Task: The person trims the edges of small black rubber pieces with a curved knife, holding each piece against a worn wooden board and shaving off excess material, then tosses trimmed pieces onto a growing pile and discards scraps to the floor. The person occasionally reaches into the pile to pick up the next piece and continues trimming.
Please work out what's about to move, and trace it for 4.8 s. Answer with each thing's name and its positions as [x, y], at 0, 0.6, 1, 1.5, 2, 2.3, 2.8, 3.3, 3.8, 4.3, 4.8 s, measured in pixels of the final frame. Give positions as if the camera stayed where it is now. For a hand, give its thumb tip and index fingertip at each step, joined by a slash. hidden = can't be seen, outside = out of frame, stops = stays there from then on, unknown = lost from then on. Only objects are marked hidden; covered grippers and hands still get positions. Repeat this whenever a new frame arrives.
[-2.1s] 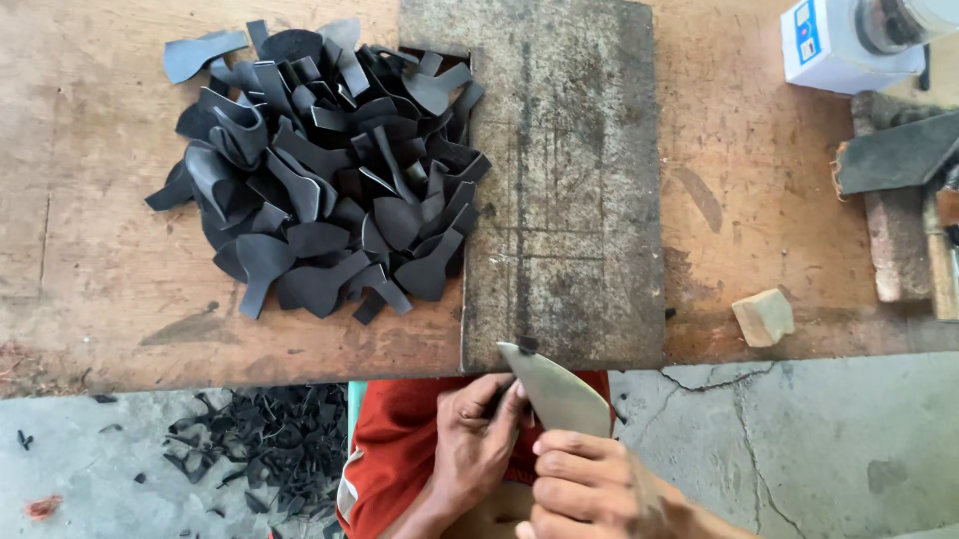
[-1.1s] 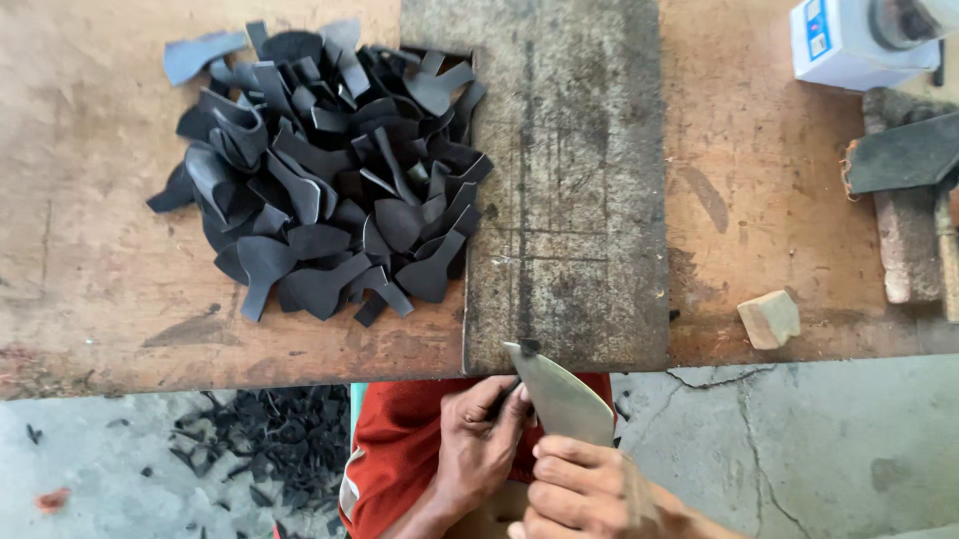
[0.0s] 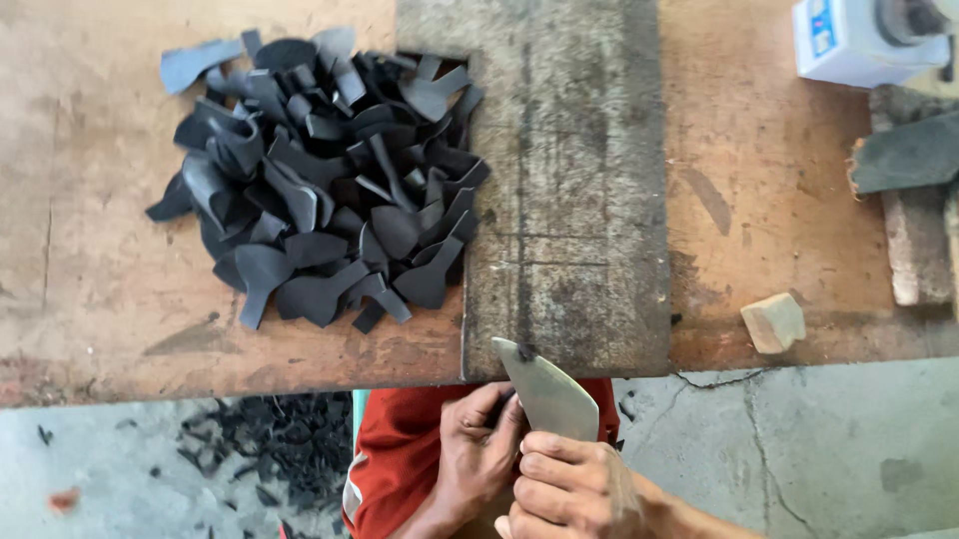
curved steel knife: [560, 407] [530, 391] [569, 413] [527, 384] [569, 401] [568, 402] [580, 281] [628, 338] [586, 410] [599, 415] [577, 408]
black paddle-shaped rubber piece: [508, 398] [508, 401] [508, 402] [507, 401] [506, 399] [510, 398] [536, 388] [513, 384] [498, 364] [506, 361] [501, 372]
left hand: [523, 394]/[534, 396] [531, 418]/[541, 409] [525, 394]/[538, 394] [528, 434]/[532, 427] [518, 392]/[533, 396] [527, 393]/[541, 396] [531, 406]/[548, 420] [521, 398]/[531, 394] [525, 368]/[536, 402] [529, 365]/[544, 405] [536, 376]/[537, 406]
right hand: [506, 517]/[529, 512] [497, 529]/[492, 508] [511, 522]/[534, 519] [504, 511]/[514, 491] [514, 527]/[553, 514] [513, 524]/[553, 516] [537, 412]/[549, 379] [572, 433]/[596, 426] [534, 523]/[573, 515] [545, 528]/[583, 523] [522, 524]/[562, 518]

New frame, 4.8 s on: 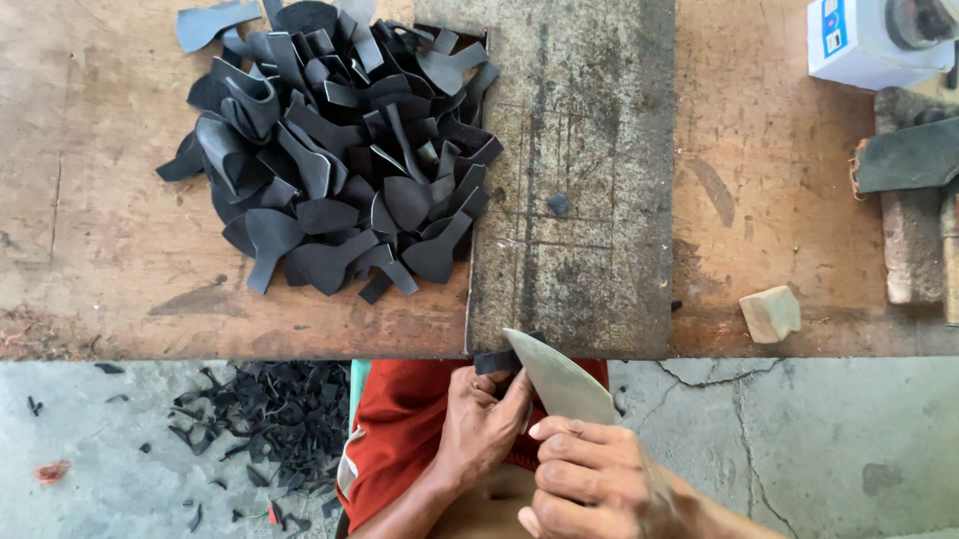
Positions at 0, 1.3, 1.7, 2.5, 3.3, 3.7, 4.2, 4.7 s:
curved steel knife: [574, 397] [532, 363] [600, 404] [656, 308] [649, 355] [589, 396] stops
black paddle-shaped rubber piece: [499, 361] [490, 366] [512, 360] [523, 305] [526, 362] [511, 358] [512, 346] [512, 344]
left hand: [533, 368]/[533, 397] [528, 389]/[520, 381] [539, 375]/[551, 401] [584, 385]/[599, 377] [528, 348]/[530, 358] [515, 356]/[527, 364] [524, 345]/[547, 368] [522, 344]/[544, 373]
right hand: [517, 508]/[556, 504] [487, 477]/[519, 470] [557, 482]/[585, 489] [600, 387]/[620, 384] [595, 452]/[621, 444] [558, 505]/[576, 494] [528, 499]/[563, 496] [520, 508]/[551, 501]

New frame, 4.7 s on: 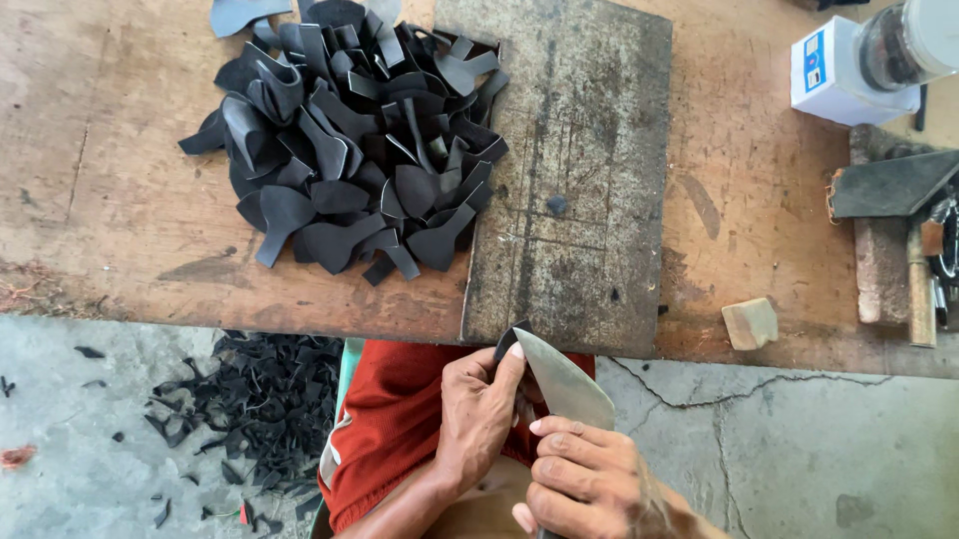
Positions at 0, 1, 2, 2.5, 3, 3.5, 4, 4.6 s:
curved steel knife: [577, 397] [520, 361] [518, 366] [560, 388] [516, 363] [564, 382] [597, 308] [580, 357]
black paddle-shaped rubber piece: [509, 344] hidden hidden [504, 368] [483, 397] [502, 369] [524, 371] [577, 287]
left hand: [520, 344]/[538, 374] [526, 391]/[532, 395] [524, 394]/[527, 405] [520, 370]/[523, 402] [519, 397]/[524, 410] [521, 370]/[522, 408] [523, 374]/[525, 399] [584, 267]/[574, 250]
right hand: [510, 499]/[541, 494] [476, 469]/[508, 463] [497, 485]/[502, 468] [529, 487]/[553, 483] [499, 487]/[494, 461] [530, 497]/[540, 478] [550, 401]/[567, 387] [546, 409]/[543, 402]

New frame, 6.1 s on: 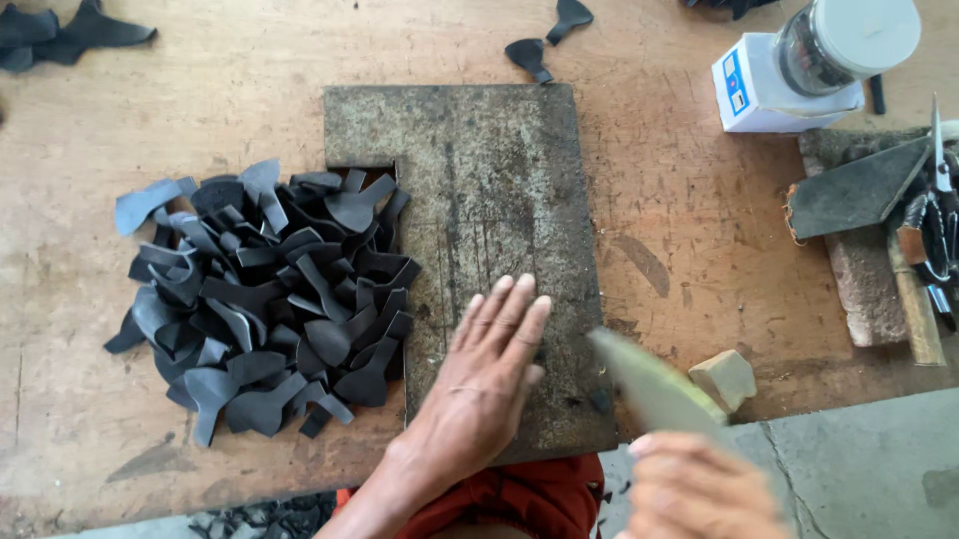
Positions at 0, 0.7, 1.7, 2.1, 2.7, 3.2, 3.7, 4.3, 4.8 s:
curved steel knife: [674, 404] [626, 374] [567, 402] [572, 420] [551, 481] [550, 495] [552, 493] [487, 462] [527, 479]
black paddle-shaped rubber piece: [366, 380] [366, 380] [425, 407] [498, 459] [485, 439] [484, 442] stops
left hand: [520, 360]/[537, 292] [486, 435]/[502, 416] [435, 426]/[436, 412] [503, 466]/[511, 462] [490, 445]/[511, 464] [494, 434]/[516, 445] [501, 438]/[519, 459] [499, 472]/[506, 465] [494, 447]/[514, 452]
right hand: [615, 511]/[644, 513] [570, 482]/[599, 483] [525, 472]/[538, 419] [534, 511]/[550, 500] outside outside outside outside outside

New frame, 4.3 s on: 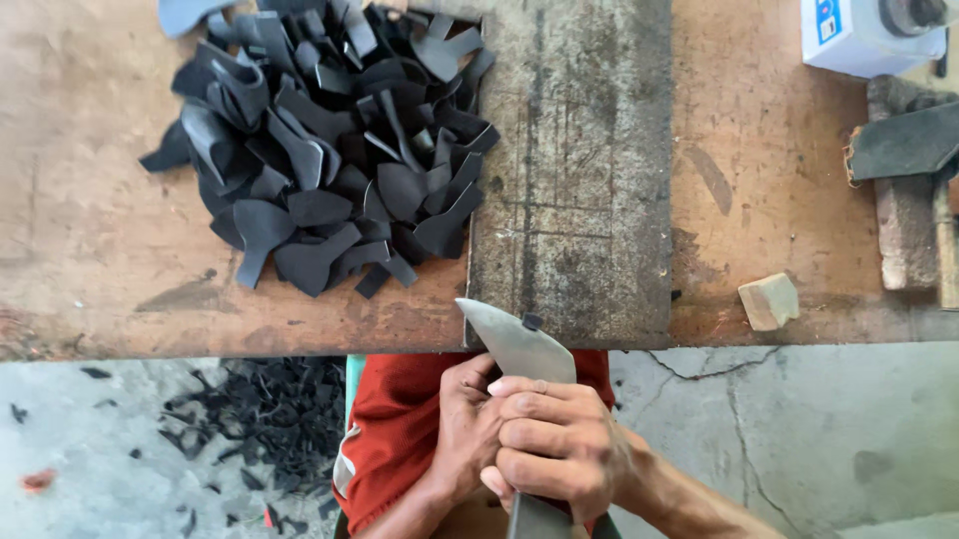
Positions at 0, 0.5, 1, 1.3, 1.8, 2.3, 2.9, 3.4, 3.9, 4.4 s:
curved steel knife: [533, 359] [573, 379] [523, 302] [592, 328] [599, 393] [583, 387] [588, 389] [598, 404] [584, 393] [551, 375]
black paddle-shaped rubber piece: [518, 356] [512, 358] [526, 379] [534, 391] [495, 337] [497, 347] [512, 345] [519, 350] [516, 355] [500, 368]
left hand: [529, 381]/[536, 375] [524, 359]/[542, 367] [507, 385]/[515, 383] [519, 397]/[537, 412] [503, 345]/[523, 373] [521, 351]/[540, 379] [537, 355]/[553, 380] [542, 359]/[557, 386] [541, 365]/[555, 388] [535, 378]/[551, 384]
right hand: [492, 478]/[520, 463] [519, 480]/[548, 482] [488, 436]/[481, 400] [542, 423]/[562, 421] [552, 490]/[577, 481] [531, 489]/[558, 486] [529, 492]/[561, 487] [542, 515]/[579, 504] [530, 498]/[564, 493] [507, 484]/[540, 479]

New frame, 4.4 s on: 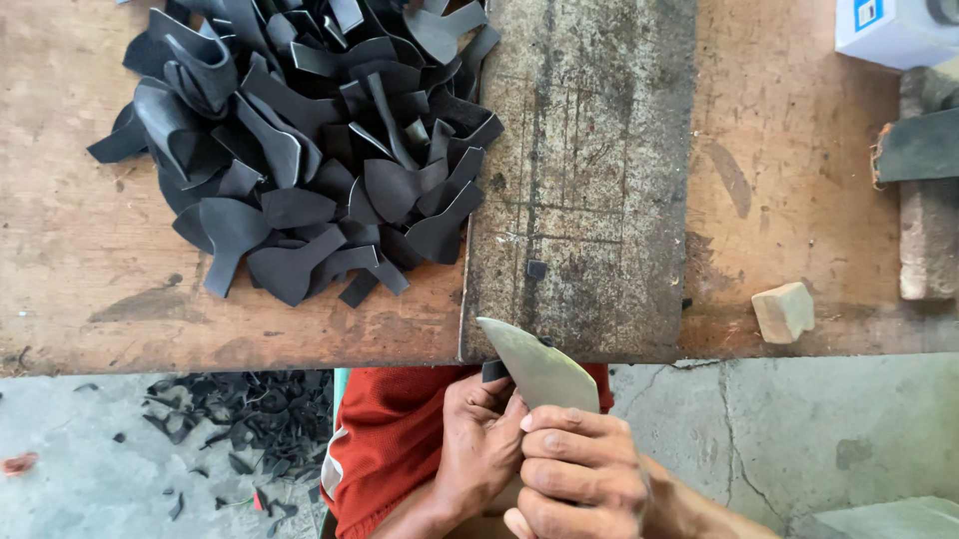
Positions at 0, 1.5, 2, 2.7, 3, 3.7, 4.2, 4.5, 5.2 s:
curved steel knife: [551, 383] [643, 346] [596, 399] [589, 390] [589, 392] [584, 401] [590, 399] [591, 395] [539, 371]
black paddle-shaped rubber piece: [496, 368] [494, 372] [508, 343] [520, 330] [525, 332] [517, 344] [520, 338] [523, 342] [518, 347]
left hand: [533, 381]/[549, 387] [492, 371]/[509, 376] [510, 347]/[530, 364] [533, 345]/[548, 382] [536, 348]/[549, 387] [526, 354]/[542, 389] [529, 347]/[551, 374] [536, 352]/[554, 381] [528, 373]/[544, 393]
right hand: [503, 498]/[537, 494] [584, 419]/[601, 423] [541, 514]/[575, 503] [522, 503]/[557, 492] [517, 494]/[551, 489] [515, 515]/[550, 505] [524, 501]/[554, 501] [528, 500]/[559, 497] [491, 497]/[520, 480]

